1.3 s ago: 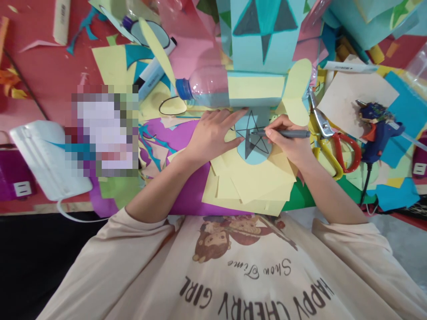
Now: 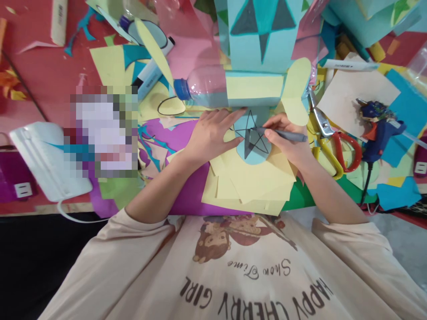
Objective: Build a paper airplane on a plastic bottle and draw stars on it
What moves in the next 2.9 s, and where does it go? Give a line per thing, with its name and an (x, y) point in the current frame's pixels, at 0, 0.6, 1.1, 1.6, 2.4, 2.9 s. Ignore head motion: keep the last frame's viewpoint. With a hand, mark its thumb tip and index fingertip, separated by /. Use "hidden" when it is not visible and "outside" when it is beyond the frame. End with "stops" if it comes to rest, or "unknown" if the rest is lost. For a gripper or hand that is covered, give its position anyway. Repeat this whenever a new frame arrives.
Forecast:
right hand: (261, 130)/(264, 130) (262, 135)/(265, 138) (266, 132)/(266, 133) (265, 131)/(265, 135) (266, 133)/(267, 138) (267, 126)/(268, 133)

